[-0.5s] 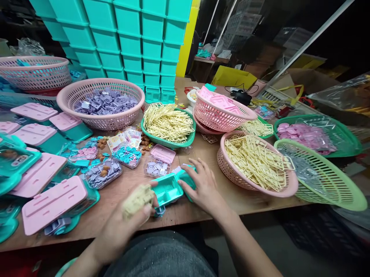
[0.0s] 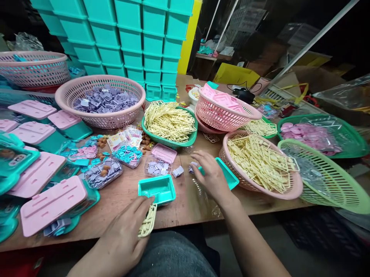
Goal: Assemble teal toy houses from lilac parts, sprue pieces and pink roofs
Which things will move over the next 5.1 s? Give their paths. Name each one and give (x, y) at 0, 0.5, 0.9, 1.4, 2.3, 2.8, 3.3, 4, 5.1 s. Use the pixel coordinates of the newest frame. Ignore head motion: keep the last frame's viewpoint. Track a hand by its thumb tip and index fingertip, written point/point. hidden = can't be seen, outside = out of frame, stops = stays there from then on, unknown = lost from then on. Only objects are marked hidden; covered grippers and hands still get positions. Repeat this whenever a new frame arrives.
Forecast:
cream plastic sprue frames: (148, 220) (113, 186) (101, 180) (99, 173) (94, 167) (111, 175) (147, 189) (145, 195) (150, 200)
teal toy house body: (157, 190) (157, 190) (157, 190) (157, 190) (157, 190) (157, 190) (157, 195) (157, 198) (155, 200)
colorful sticker sheet: (118, 140) (118, 140) (116, 142) (114, 161) (111, 163) (117, 167) hidden hidden hidden
small clear bag of colorful pieces: hidden hidden hidden hidden (121, 138) (127, 168) hidden hidden hidden
left hand: (140, 226)/(157, 199) (122, 174)/(126, 169) (113, 171)/(115, 166) (98, 162)/(107, 154) (111, 158)/(108, 152) (121, 158)/(127, 152) (156, 215)/(146, 167) (149, 212)/(146, 178) (156, 156)/(151, 151)
right hand: (191, 164)/(189, 157) (126, 140)/(124, 141) (118, 136)/(118, 138) (117, 156)/(132, 166) (115, 128)/(116, 129) (139, 174)/(126, 166) (161, 187)/(155, 179) (161, 188)/(156, 185) (168, 172)/(170, 147)

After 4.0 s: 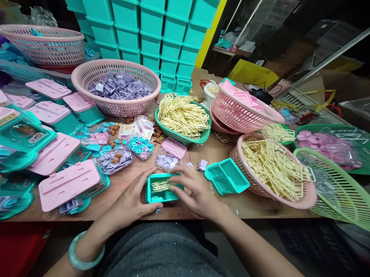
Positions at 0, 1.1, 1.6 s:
pink toy roof: (174, 148) (169, 147) (170, 186)
left hand: (158, 202)/(157, 169) (177, 148)/(170, 142) (140, 179)/(141, 166)
right hand: (173, 181)/(169, 178) (186, 166)/(189, 141) (172, 206)/(163, 172)

